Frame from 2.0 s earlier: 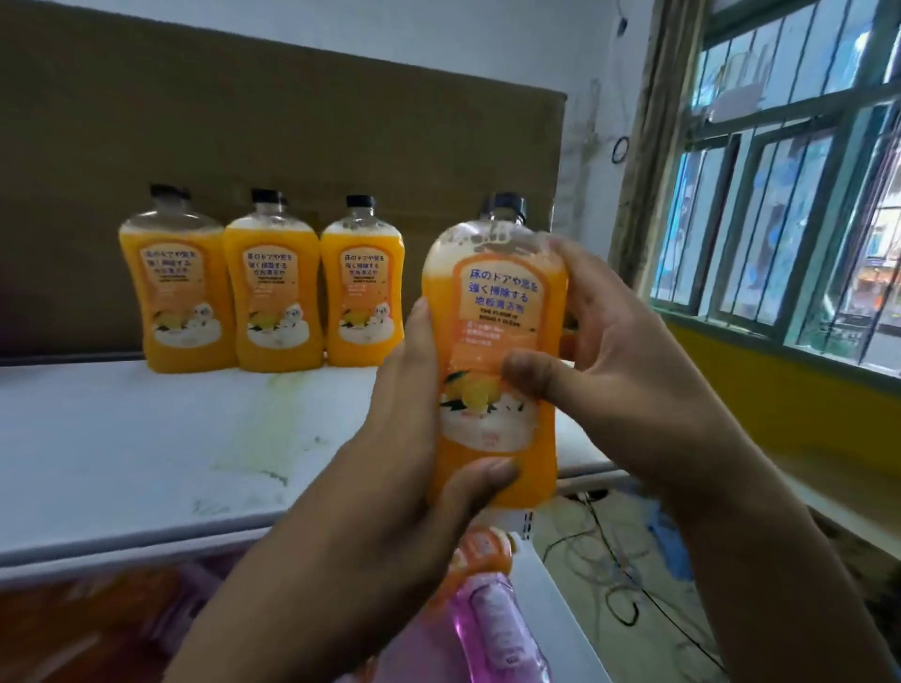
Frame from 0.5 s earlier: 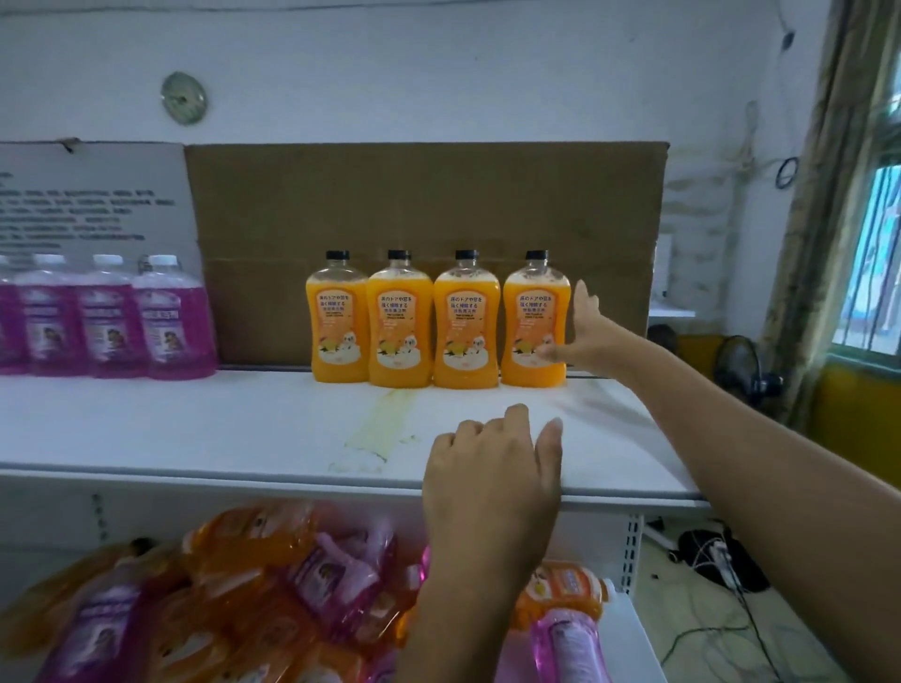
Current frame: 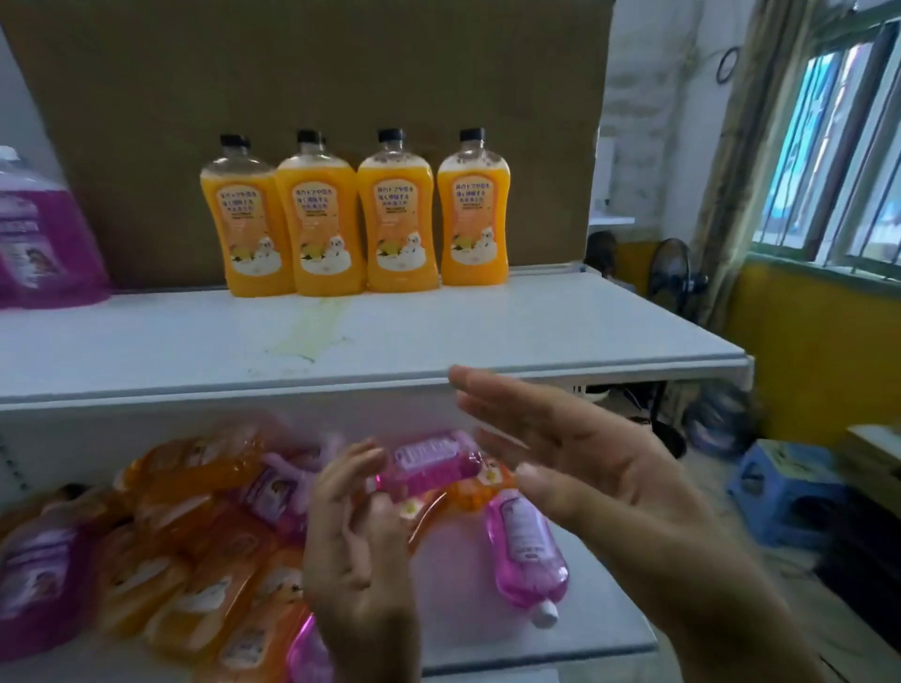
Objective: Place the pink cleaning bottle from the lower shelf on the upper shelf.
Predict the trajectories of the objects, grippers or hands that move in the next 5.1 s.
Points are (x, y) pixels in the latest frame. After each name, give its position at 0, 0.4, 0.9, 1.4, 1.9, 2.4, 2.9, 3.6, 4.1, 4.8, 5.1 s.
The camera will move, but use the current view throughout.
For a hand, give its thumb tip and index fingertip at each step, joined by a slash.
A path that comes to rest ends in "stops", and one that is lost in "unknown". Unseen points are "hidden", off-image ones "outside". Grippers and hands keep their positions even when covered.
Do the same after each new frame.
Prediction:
pink cleaner bottle with white cap: (525, 552) (525, 552) (525, 553) (529, 619) (397, 614) (114, 680) outside outside outside (98, 235) (103, 234)
left hand: (381, 498)/(382, 455) (468, 574)/(469, 537) (494, 537)/(529, 487) (541, 639)/(518, 551) (393, 605)/(386, 559) outside/(44, 613) outside outside outside outside/(1, 316) outside/(6, 320)
right hand: (506, 483)/(467, 390) (539, 608)/(531, 550) (505, 638)/(535, 536) outside/(523, 596) (391, 623)/(396, 523) (121, 615)/(147, 514) outside outside outside (114, 246)/(74, 160) (122, 246)/(78, 160)

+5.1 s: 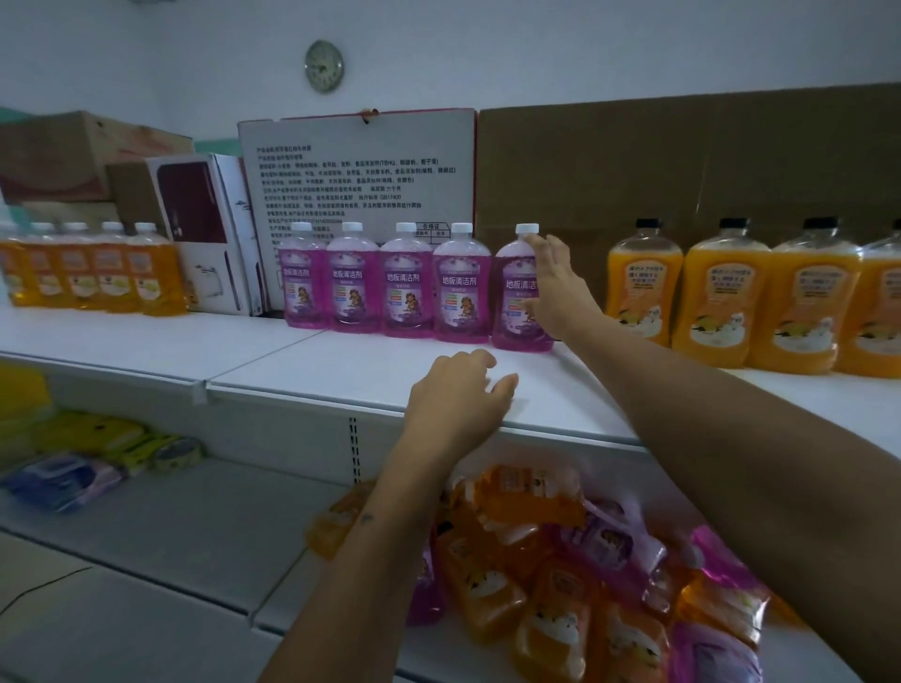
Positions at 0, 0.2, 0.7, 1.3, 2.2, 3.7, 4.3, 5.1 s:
pink cleaner bottle with white cap: (715, 658) (715, 658) (715, 658) outside outside (520, 616) (523, 595) (192, 442)
left hand: (511, 370)/(492, 357) (496, 358)/(493, 340) (581, 624)/(573, 562) outside/(722, 678) (765, 677)/(730, 618) outside/(474, 587) (529, 682)/(468, 565) (187, 542)/(147, 408)
right hand: (528, 302)/(523, 236) (535, 299)/(543, 230) outside/(781, 676) outside/(732, 624) outside (530, 616)/(539, 507) (541, 593)/(560, 482) (154, 439)/(217, 304)

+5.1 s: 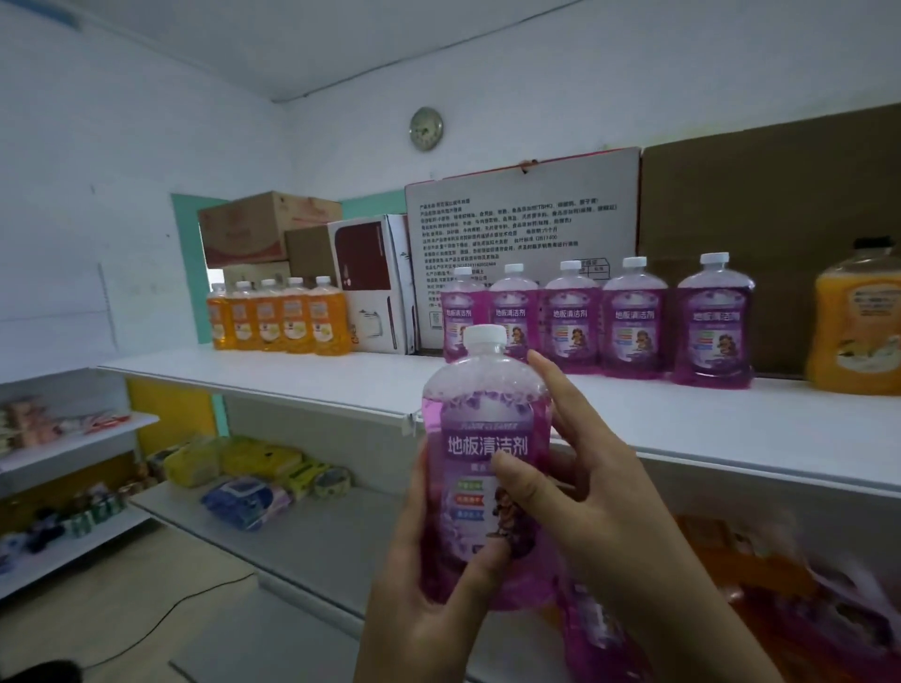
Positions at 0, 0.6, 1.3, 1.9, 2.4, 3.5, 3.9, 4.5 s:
pink cleaner bottle with white cap: (487, 472) (434, 322) (447, 323) stops
pink cleaner bottle with white cap: (598, 627) (598, 627) (598, 627) (598, 627) (590, 611) (475, 585) (475, 594) (413, 487)
left hand: (522, 570)/(440, 439) (439, 358)/(426, 307) (418, 368)/(421, 356) (474, 527)/(482, 511) (602, 659)/(585, 613) (440, 622)/(457, 544) (423, 622)/(454, 530) (377, 527)/(366, 448)
right hand: (498, 468)/(527, 345) (425, 331)/(453, 247) (447, 334)/(460, 268) (515, 571)/(504, 542) (599, 570)/(595, 544) (451, 557)/(491, 504) (454, 566)/(483, 500) (380, 468)/(386, 391)

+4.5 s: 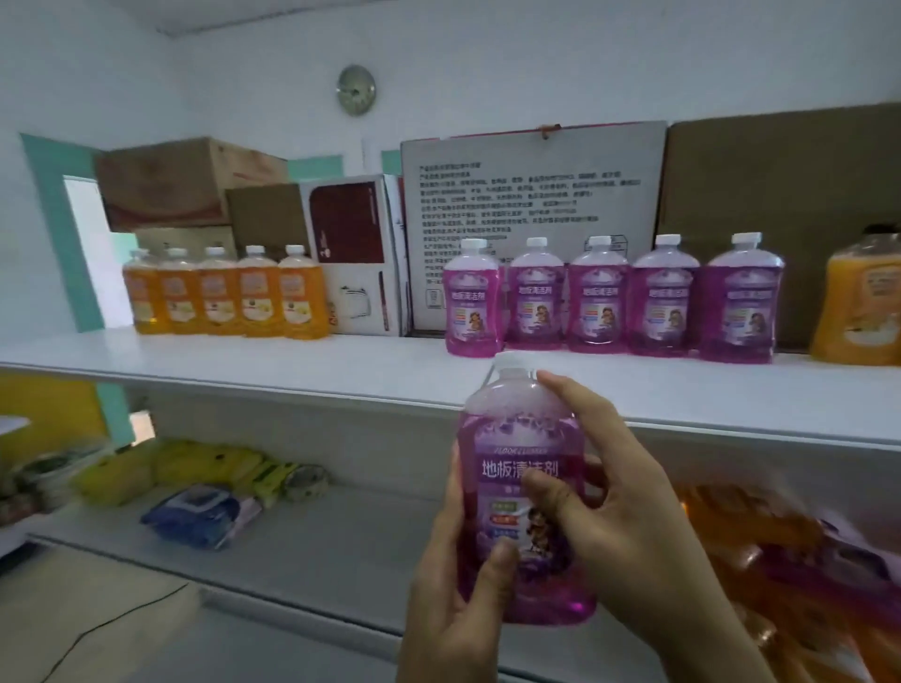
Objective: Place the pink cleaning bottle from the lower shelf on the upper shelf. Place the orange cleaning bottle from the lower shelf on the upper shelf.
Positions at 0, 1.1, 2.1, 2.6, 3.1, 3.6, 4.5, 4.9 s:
pink cleaner bottle with white cap: (521, 493) (554, 307) (535, 301) stops
left hand: (522, 550)/(482, 453) (552, 369)/(532, 377) (703, 598)/(706, 563) (861, 664)/(864, 638) outside outside outside outside
right hand: (519, 478)/(534, 383) (548, 312)/(570, 256) (804, 645)/(815, 607) outside outside outside outside outside

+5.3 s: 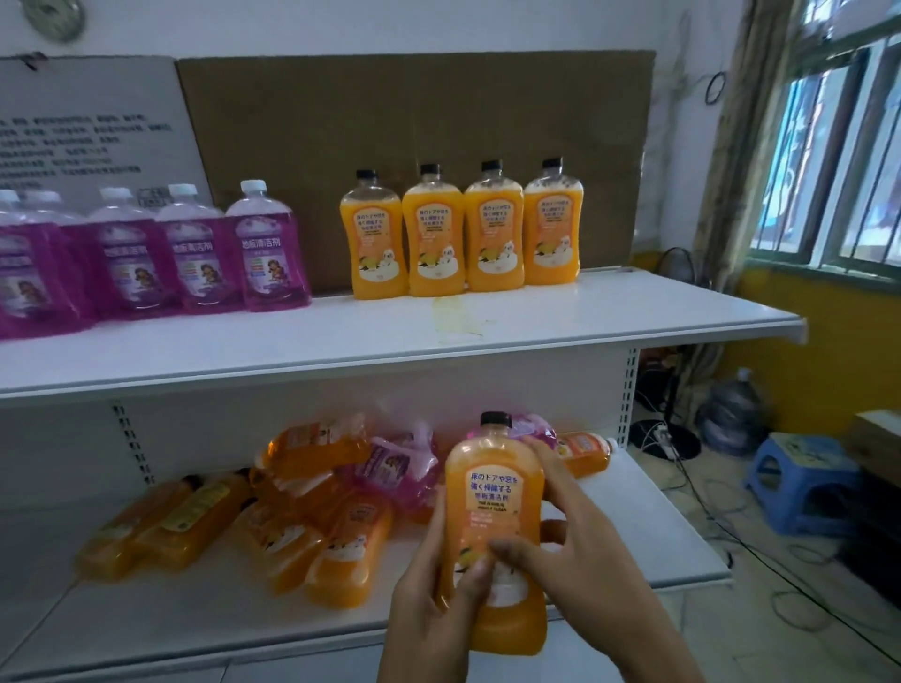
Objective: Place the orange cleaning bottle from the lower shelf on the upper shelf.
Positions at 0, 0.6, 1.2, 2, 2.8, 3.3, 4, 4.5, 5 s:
orange cleaner bottle with black cap: (493, 538) (634, 357) (620, 240) (615, 223) stops
pink cleaner bottle with white cap: (532, 431) (532, 431) (532, 431) (532, 431) (532, 431) (504, 449) (543, 490) (493, 536) (220, 545)
left hand: (494, 543)/(446, 487) (645, 391)/(570, 283) (589, 303)/(572, 265) (556, 291)/(547, 283) (559, 541)/(558, 520) (514, 464)/(492, 426) (534, 485)/(520, 437) (518, 556)/(467, 520) (227, 586)/(164, 541)
right hand: (481, 533)/(522, 433) (636, 366)/(702, 228) (614, 253)/(650, 157) (617, 235)/(652, 171) (620, 528)/(601, 506) (526, 454)/(517, 402) (566, 527)/(560, 487) (516, 528)/(505, 474) (212, 565)/(237, 432)

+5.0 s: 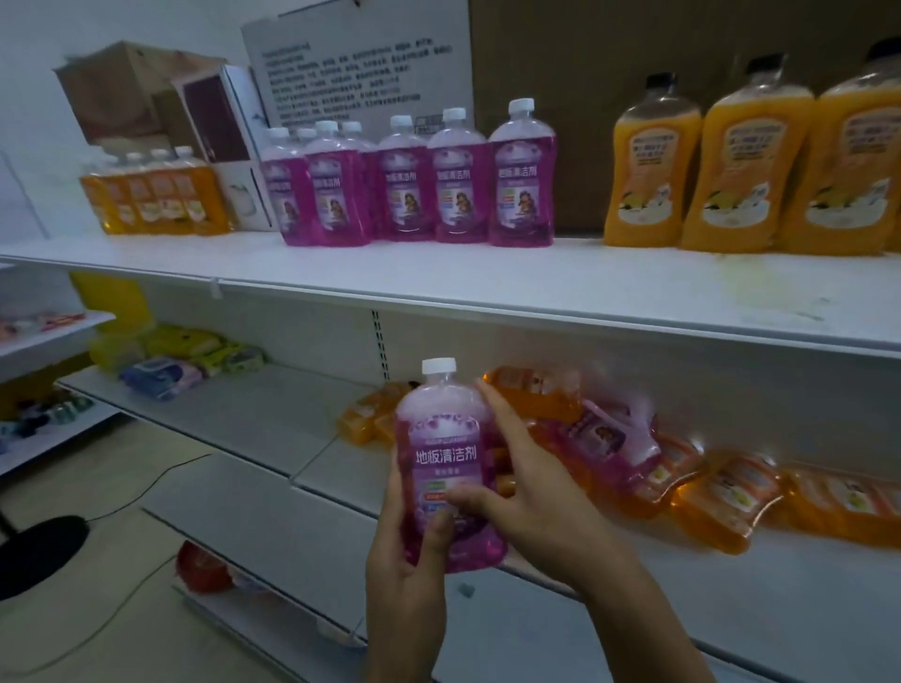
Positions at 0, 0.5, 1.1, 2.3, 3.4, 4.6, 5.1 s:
pink cleaner bottle with white cap: (448, 469) (327, 290) (379, 185) (392, 189) (387, 184) stops
left hand: (449, 509)/(407, 448) (316, 329)/(294, 267) (366, 227)/(379, 175) (355, 266)/(345, 274) (373, 397)/(391, 373) (535, 495)/(535, 460) (529, 511)/(525, 461)
right hand: (441, 486)/(479, 370) (324, 315)/(348, 201) (377, 214)/(396, 102) (396, 205)/(405, 123) (445, 422)/(449, 388) (566, 471)/(559, 451) (518, 470)/(537, 466)

